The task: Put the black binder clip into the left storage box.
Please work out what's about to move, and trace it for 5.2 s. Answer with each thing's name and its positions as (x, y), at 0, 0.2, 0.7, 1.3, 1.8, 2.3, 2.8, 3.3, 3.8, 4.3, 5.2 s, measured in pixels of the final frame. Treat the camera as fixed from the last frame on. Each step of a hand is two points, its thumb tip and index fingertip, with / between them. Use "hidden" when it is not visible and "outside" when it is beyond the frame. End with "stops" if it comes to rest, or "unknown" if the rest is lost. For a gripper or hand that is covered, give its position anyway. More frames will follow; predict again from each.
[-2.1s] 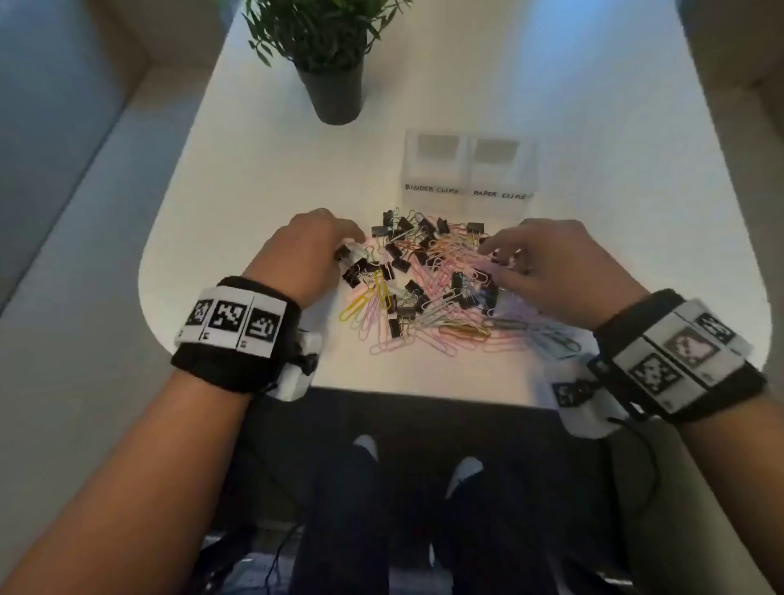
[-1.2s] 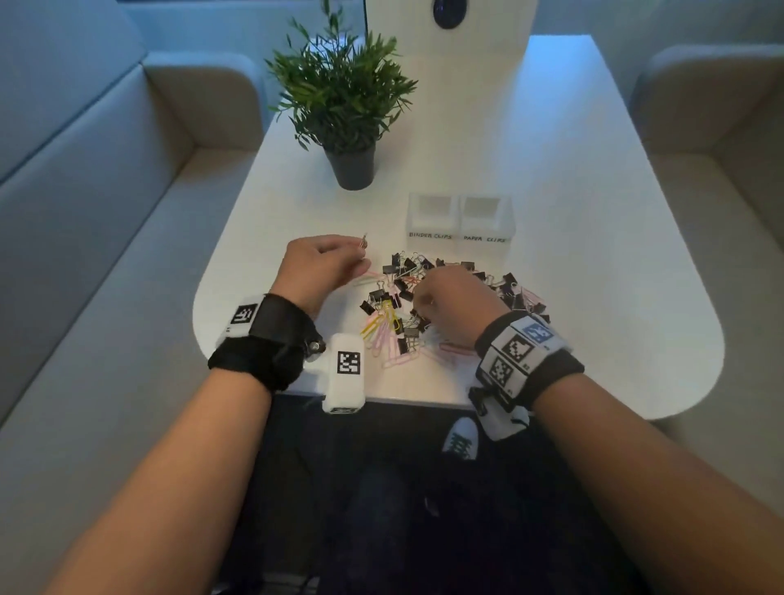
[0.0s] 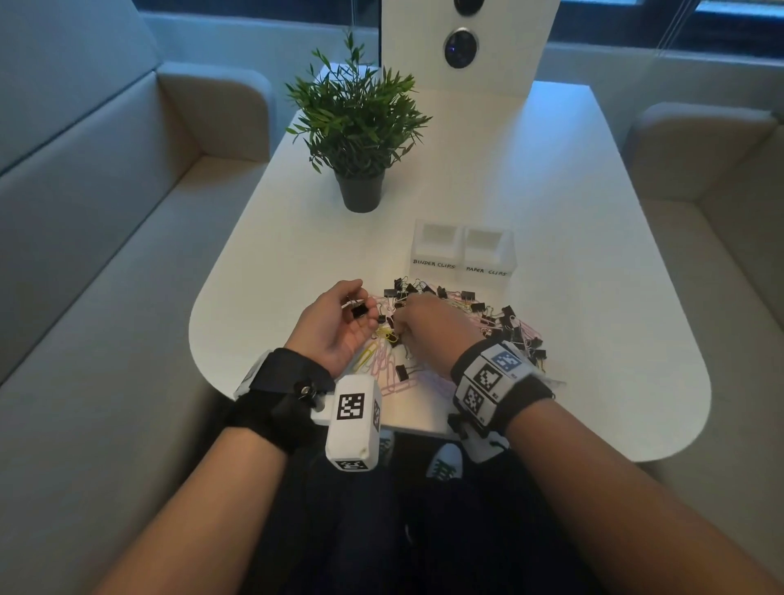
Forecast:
bunch of black binder clips: (359, 310) (358, 310) (366, 314) (339, 323) (327, 324) (328, 325) (312, 323) (306, 326) (321, 326) (303, 329) (322, 324)
left hand: (361, 282)/(363, 295) (361, 284)/(364, 294) (361, 287)/(368, 297) (333, 297)/(341, 306) (328, 297)/(331, 306) (331, 300)/(334, 306) (308, 300)/(319, 304) (305, 302)/(312, 308) (320, 298)/(330, 303) (296, 302)/(314, 305) (316, 299)/(329, 304)
right hand: (408, 325)/(399, 333) (415, 325)/(409, 335) (410, 289)/(400, 286) (394, 376)/(380, 371) (401, 343)/(389, 339) (400, 333)/(394, 337) (361, 307)/(346, 299) (356, 321)/(339, 312) (340, 299)/(335, 280) (353, 330)/(337, 324) (374, 308)/(371, 303)

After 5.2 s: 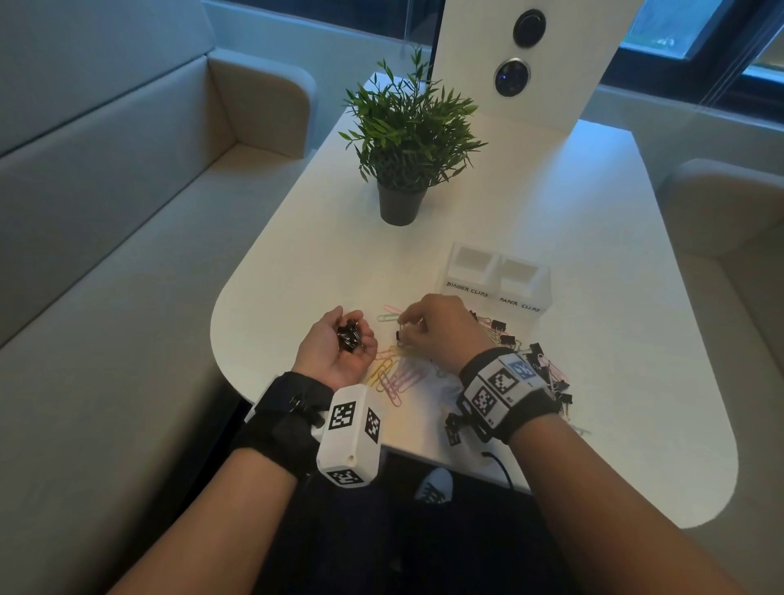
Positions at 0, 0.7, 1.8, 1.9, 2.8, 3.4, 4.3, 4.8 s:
bunch of black binder clips: (349, 335) (350, 337) (359, 332) (361, 331) (366, 325) (368, 326) (405, 311) (477, 249)
left hand: (345, 308)/(359, 315) (347, 310)/(358, 315) (363, 310)/(370, 314) (366, 311)/(372, 316) (365, 300)/(378, 307) (367, 298)/(373, 309) (398, 285)/(407, 290) (480, 243)/(487, 241)
right hand: (403, 326)/(399, 320) (405, 340)/(388, 341) (432, 304)/(419, 300) (431, 301)/(418, 301) (418, 308)/(405, 304) (422, 312)/(412, 312) (423, 280)/(416, 275) (531, 314)/(522, 316)

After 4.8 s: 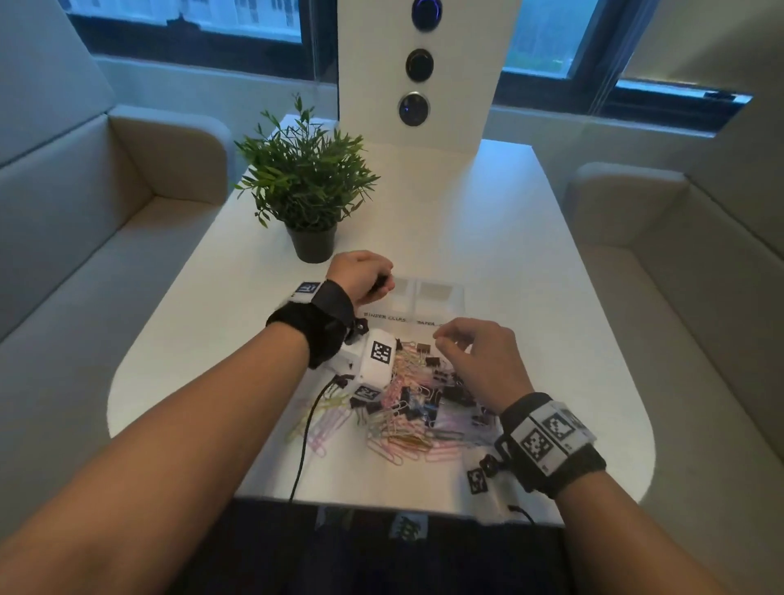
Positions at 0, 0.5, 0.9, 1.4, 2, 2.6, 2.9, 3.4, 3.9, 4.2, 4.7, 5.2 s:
bunch of black binder clips: (380, 281) (389, 301) stops
bunch of black binder clips: hidden hidden hidden hidden (362, 342) (347, 330) (345, 320) (326, 332) (287, 351) (286, 356) (284, 361) (316, 358)
left hand: (388, 273)/(393, 270) (412, 285)/(414, 275) (368, 317)/(377, 305) (360, 314)/(366, 309) (348, 351)/(365, 340) (346, 336)/(352, 323) (353, 324)/(360, 317) (334, 321)/(335, 324) (301, 329)/(291, 342) (295, 331)/(284, 344) (288, 333)/(281, 346) (305, 325)/(308, 338)
right hand: (442, 336)/(434, 340) (456, 345)/(446, 340) (428, 358)/(411, 356) (434, 353)/(414, 354) (438, 341)/(424, 336) (427, 339)/(420, 328) (401, 323)/(398, 312) (376, 326)/(370, 315) (342, 382)/(327, 368) (344, 374)/(327, 373) (338, 368)/(330, 357) (308, 335)/(318, 322)

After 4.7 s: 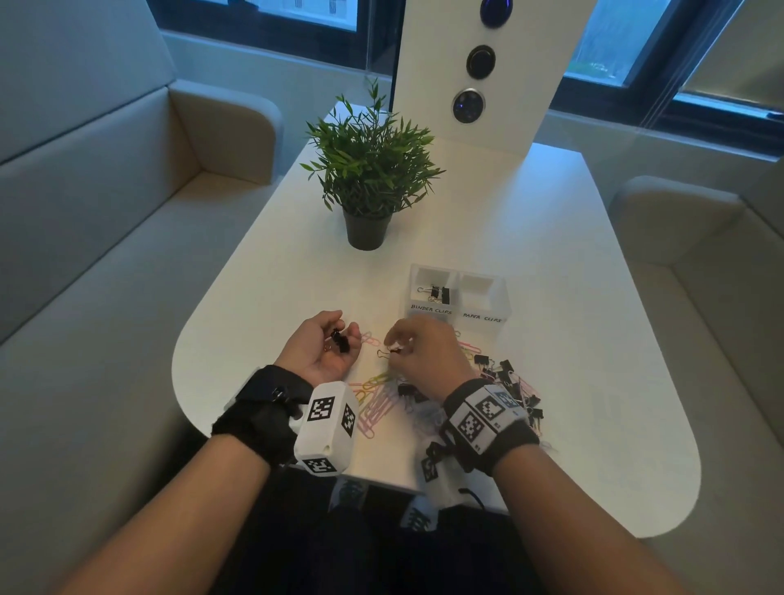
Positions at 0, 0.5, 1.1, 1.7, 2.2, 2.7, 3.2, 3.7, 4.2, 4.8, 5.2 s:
bunch of black binder clips: (339, 341) (371, 341) (359, 340) (379, 344) (365, 344) (368, 346) (368, 347) (364, 348) (371, 350) (365, 351) (380, 359)
left hand: (344, 315)/(340, 326) (362, 309)/(367, 322) (358, 317)/(365, 326) (373, 316)/(386, 321) (366, 322)/(376, 328) (371, 324)/(380, 327) (371, 322)/(380, 329) (364, 322)/(370, 330) (372, 321)/(383, 329) (371, 338)/(379, 333) (373, 328)/(390, 336)
right hand: (390, 354)/(384, 342) (371, 318)/(380, 307) (398, 360)/(382, 348) (377, 324)/(380, 309) (414, 367)/(389, 356) (414, 337)/(401, 335) (414, 341)/(402, 324) (412, 361)/(396, 351) (384, 344)/(375, 333) (424, 378)/(418, 387) (408, 328)/(408, 333)

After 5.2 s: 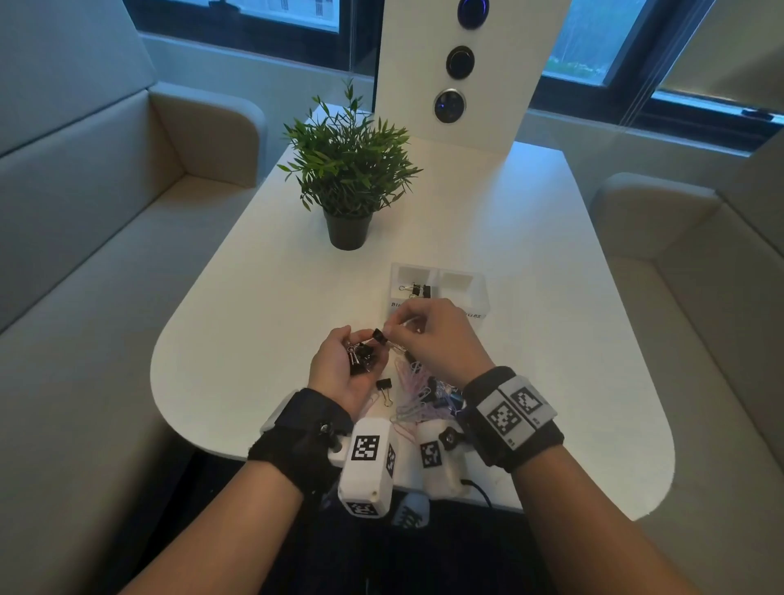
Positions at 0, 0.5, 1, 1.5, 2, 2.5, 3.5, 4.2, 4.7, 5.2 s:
bunch of black binder clips: (360, 357) (339, 351) (346, 352) (349, 352) (347, 347) (351, 350) (414, 288) stops
bunch of black binder clips: hidden hidden hidden hidden hidden hidden (429, 326) (414, 329) (407, 328) (352, 314)
left hand: (353, 327)/(369, 334) (334, 325)/(349, 331) (342, 323)/(355, 329) (347, 328)/(360, 331) (340, 324)/(356, 321) (346, 326)/(359, 329) (433, 249)/(438, 259) (406, 341)/(425, 328) (410, 351)/(415, 334) (360, 305)/(358, 305)
right hand: (385, 326)/(386, 331) (384, 389)/(377, 369) (392, 343)/(391, 338) (389, 329)/(379, 323) (402, 336)/(382, 320) (408, 313)/(397, 310) (474, 325)/(463, 323) (427, 346)/(413, 335) (439, 340)/(421, 327) (446, 342)/(435, 344)

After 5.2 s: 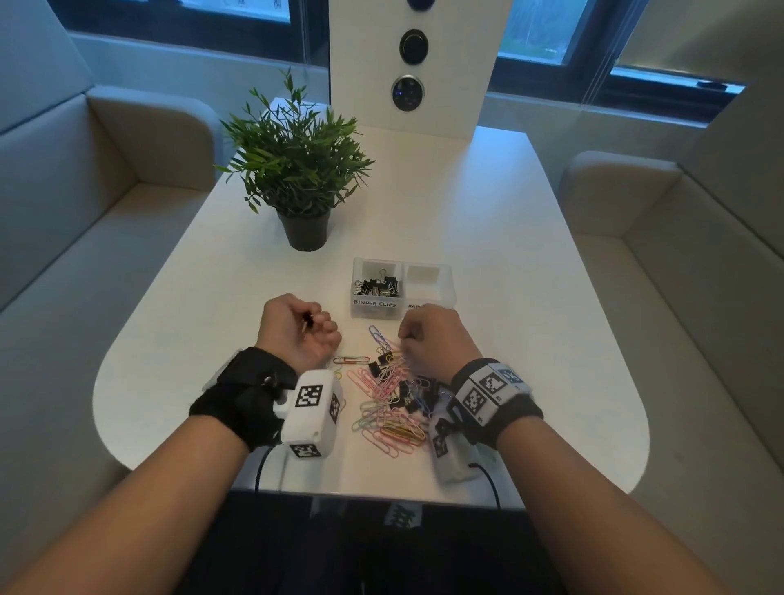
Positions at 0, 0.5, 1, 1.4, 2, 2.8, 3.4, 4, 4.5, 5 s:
bunch of black binder clips: (307, 320) (339, 346) (319, 349) (325, 350) (322, 353) (346, 352) (322, 348) (319, 353) (364, 370) (397, 372)
left hand: (318, 310)/(316, 310) (345, 313)/(375, 313) (332, 328)/(324, 341) (339, 325)/(357, 324) (323, 327)/(324, 334) (345, 324)/(360, 324) (324, 320)/(328, 327) (320, 324)/(330, 330) (370, 348)/(383, 352) (412, 366)/(430, 348)
right hand: (414, 340)/(402, 343) (364, 313)/(356, 304) (379, 349)/(373, 355) (372, 316)/(368, 319) (377, 367)/(367, 371) (358, 334)/(355, 314) (397, 384)/(374, 360) (381, 388)/(368, 371) (428, 369)/(401, 367) (430, 387)/(417, 368)

